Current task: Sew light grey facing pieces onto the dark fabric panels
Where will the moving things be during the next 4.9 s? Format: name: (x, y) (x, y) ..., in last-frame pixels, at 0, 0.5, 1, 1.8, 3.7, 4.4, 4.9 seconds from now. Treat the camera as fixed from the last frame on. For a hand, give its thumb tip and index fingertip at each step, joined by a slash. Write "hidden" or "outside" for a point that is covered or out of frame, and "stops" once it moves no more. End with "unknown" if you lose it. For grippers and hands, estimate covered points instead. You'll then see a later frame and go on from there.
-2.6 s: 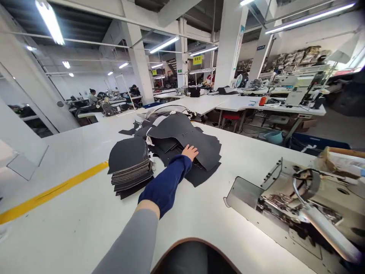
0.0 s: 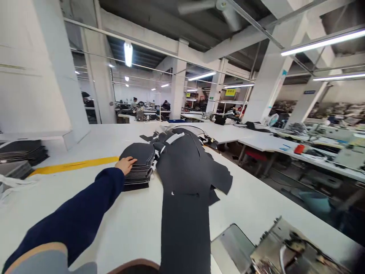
large dark fabric panel: hidden (189, 179) (189, 179) (189, 179) (192, 166) (172, 165) (176, 163)
light grey facing piece with dark back: (139, 153) (139, 153) (137, 154) hidden (166, 182) (173, 233) (162, 235)

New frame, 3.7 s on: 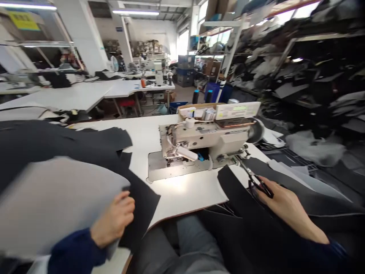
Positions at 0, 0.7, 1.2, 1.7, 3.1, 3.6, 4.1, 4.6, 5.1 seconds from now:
large dark fabric panel: (80, 151) (47, 178) (51, 170) (48, 170) (62, 187) (71, 179) (69, 185) (72, 180) (70, 180)
light grey facing piece with dark back: (60, 202) (126, 205) (120, 219) (128, 188) (134, 185) (137, 176) (139, 176) (141, 172) (139, 171)
left hand: (125, 216)/(124, 227) (146, 212)/(149, 187) (147, 205)/(148, 194) (154, 175)/(154, 173) (161, 171)/(158, 171) (162, 162)/(160, 164) (162, 160)/(160, 161) (161, 192)/(165, 181) (163, 184)/(168, 176)

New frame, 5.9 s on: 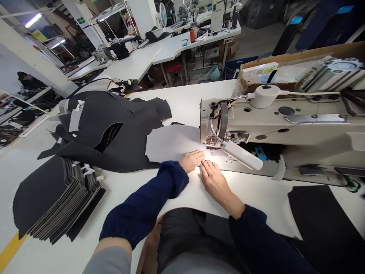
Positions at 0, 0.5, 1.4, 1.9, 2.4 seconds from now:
left hand: (195, 161)/(205, 158) (198, 164)/(206, 158) (201, 150)/(205, 147) (200, 150)/(205, 147) (181, 150)/(187, 146)

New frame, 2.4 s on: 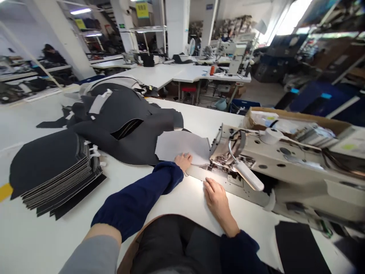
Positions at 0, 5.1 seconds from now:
large dark fabric panel: (140, 139) outside
large dark fabric panel: (120, 107) (123, 117)
left hand: (187, 160)/(192, 158) (153, 134)/(154, 132)

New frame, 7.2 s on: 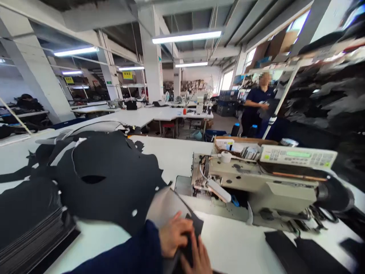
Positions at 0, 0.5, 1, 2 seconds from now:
large dark fabric panel: (111, 179) (115, 172) (113, 169) (135, 170)
light grey facing piece with dark back: (168, 213) (165, 215) (163, 207) (152, 200)
left hand: (183, 237)/(187, 234) (193, 225)/(197, 212) (191, 203)/(188, 202) (187, 201)/(186, 202)
right hand: (190, 262)/(182, 249) outside/(183, 269) (193, 252)/(189, 257) (184, 257)/(184, 248)

